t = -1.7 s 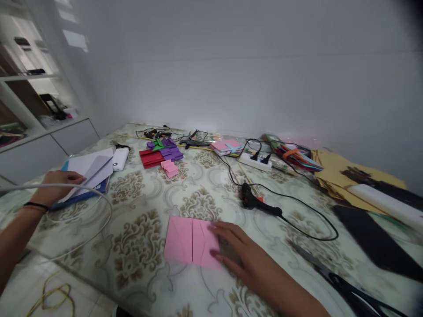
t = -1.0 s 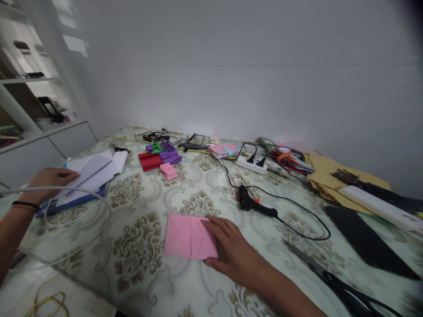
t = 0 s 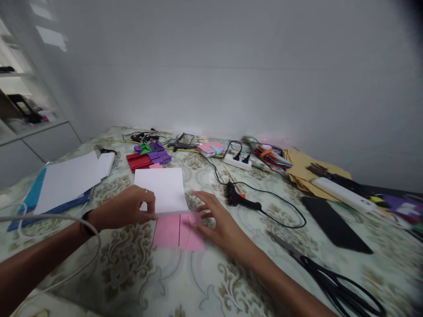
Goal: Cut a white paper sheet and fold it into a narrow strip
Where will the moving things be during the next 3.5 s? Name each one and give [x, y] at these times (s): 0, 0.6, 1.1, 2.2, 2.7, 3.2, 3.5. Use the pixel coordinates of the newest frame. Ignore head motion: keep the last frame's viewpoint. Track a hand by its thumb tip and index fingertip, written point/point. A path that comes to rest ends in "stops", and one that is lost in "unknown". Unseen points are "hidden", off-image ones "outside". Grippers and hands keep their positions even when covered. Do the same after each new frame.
white paper sheet: [161, 190] [168, 198] [171, 201] [182, 210] [184, 211] [176, 260] [182, 250]
white paper sheet: [161, 192] [168, 199] [166, 229] [102, 194] [81, 182] stops
left hand: [153, 215]/[148, 215] [132, 216]/[129, 212] [137, 205]/[137, 204] unknown
right hand: [195, 221]/[191, 195] [196, 222]/[203, 229] [201, 221]/[208, 246] [227, 235]/[212, 236] [228, 228]/[217, 241] [261, 250]/[241, 271] [246, 242]/[248, 267]

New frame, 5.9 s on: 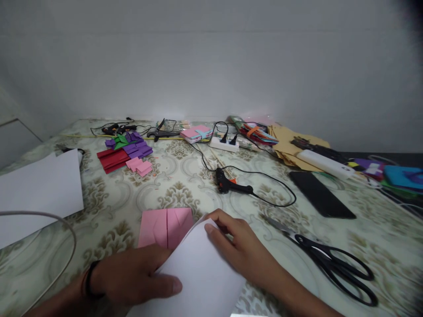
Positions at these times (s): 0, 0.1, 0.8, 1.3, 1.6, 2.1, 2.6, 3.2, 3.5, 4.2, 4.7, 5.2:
white paper sheet: [197, 277] [197, 279] [190, 239] [194, 255] [196, 258] [203, 257] [204, 257] [203, 258] [204, 258] [201, 263] [201, 265] [203, 268]
left hand: [184, 286]/[183, 295] [185, 285]/[183, 294] [178, 236]/[180, 248] [174, 231]/[176, 237] [172, 230]/[167, 246] [176, 238]/[170, 257] [177, 240]/[168, 256] [176, 241]/[167, 258] [175, 239]/[165, 258] [161, 223]/[167, 212] [161, 222]/[168, 212] [163, 224]/[170, 215]
right hand: [208, 223]/[205, 232] [209, 223]/[205, 230] [224, 205]/[223, 190] [206, 230]/[201, 215] [204, 230]/[202, 219] [209, 223]/[207, 214] [210, 224]/[210, 213] [210, 226]/[210, 215] [210, 226]/[210, 216] [206, 231]/[206, 217] [206, 230]/[204, 218] [212, 220]/[208, 223]

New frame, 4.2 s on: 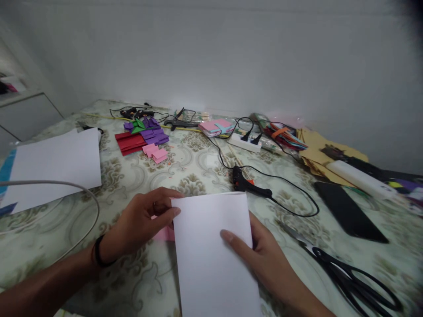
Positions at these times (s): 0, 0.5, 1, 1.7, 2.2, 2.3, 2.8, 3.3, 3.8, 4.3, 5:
white paper sheet: [213, 254] [214, 255] [216, 259] [215, 266] [213, 266] [213, 266] [212, 267] [210, 266] [209, 263] [210, 256] [215, 246]
left hand: [176, 209]/[182, 200] [177, 208]/[184, 200] [179, 210]/[185, 203] [179, 214]/[187, 204] [179, 212]/[187, 204] [178, 212]/[187, 204] [178, 212]/[189, 203] [178, 214]/[186, 205] [179, 209]/[186, 202] [185, 218]/[186, 212] [187, 231]/[173, 243]
right hand: [222, 224]/[219, 210] [222, 223]/[218, 211] [231, 214]/[223, 217] [238, 212]/[243, 229] [241, 212]/[252, 235] [241, 211]/[249, 233] [242, 209]/[241, 227] [246, 208]/[241, 226] [235, 210]/[239, 233] [236, 210]/[232, 221] [245, 204]/[245, 216]

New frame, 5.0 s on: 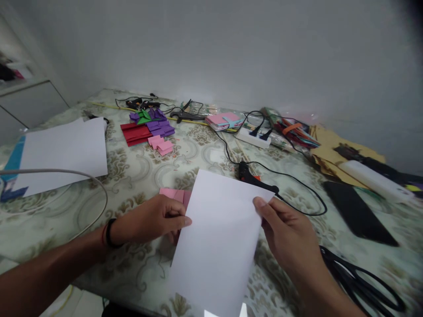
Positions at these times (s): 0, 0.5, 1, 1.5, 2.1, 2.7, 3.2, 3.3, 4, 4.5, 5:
white paper sheet: [219, 238] [222, 227] [226, 225] [229, 220] [224, 217] [222, 212] [220, 211] [221, 210] [211, 223] [209, 225] [207, 220]
left hand: [192, 222]/[177, 232] [192, 229]/[181, 239] [193, 231]/[179, 238] [192, 233]/[177, 239] [188, 227]/[172, 234] [184, 222]/[170, 227] [185, 220]/[170, 224] [184, 221]/[169, 225] [190, 211]/[179, 224] [189, 210]/[174, 222] [188, 207]/[174, 220]
right hand: [253, 199]/[251, 211] [257, 196]/[257, 211] [260, 194]/[262, 207] [264, 191]/[265, 203] [267, 192]/[265, 208] [260, 194]/[248, 199] [257, 195]/[244, 200] [256, 195]/[244, 201] [242, 201]/[231, 208] [241, 202]/[229, 207] [240, 202]/[230, 213]

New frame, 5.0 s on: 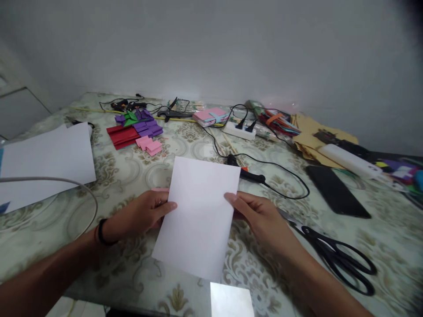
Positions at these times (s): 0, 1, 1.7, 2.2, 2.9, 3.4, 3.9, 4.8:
white paper sheet: [197, 216] [196, 208] [196, 205] [197, 203] [202, 193] [203, 188] [196, 182] [194, 177]
left hand: [178, 205]/[166, 219] [174, 200]/[160, 213] [174, 198]/[165, 213] [174, 197]/[170, 211] [179, 209]/[184, 196] [178, 207]/[181, 193] [175, 202]/[176, 191] [173, 196]/[170, 187]
right hand: [226, 194]/[219, 206] [220, 199]/[213, 213] [216, 204]/[213, 221] unknown

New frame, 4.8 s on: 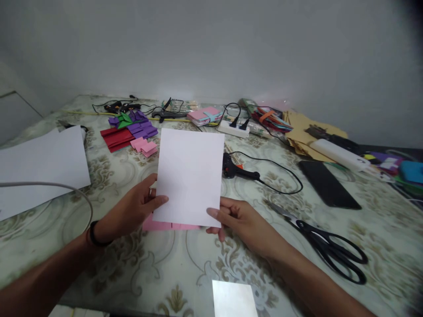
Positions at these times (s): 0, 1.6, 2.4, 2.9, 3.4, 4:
white paper sheet: [189, 177] [189, 190] [178, 181] [209, 187] [191, 228] [192, 232]
left hand: [168, 197]/[166, 188] [164, 183]/[163, 174] [154, 173]/[134, 148] [138, 174]/[151, 187] [166, 209]/[174, 188] [175, 208]/[173, 216]
right hand: [206, 211]/[204, 218] [215, 201]/[220, 221] [210, 213]/[213, 178] [238, 191]/[237, 198] [215, 198]/[220, 206] [216, 198]/[224, 212]

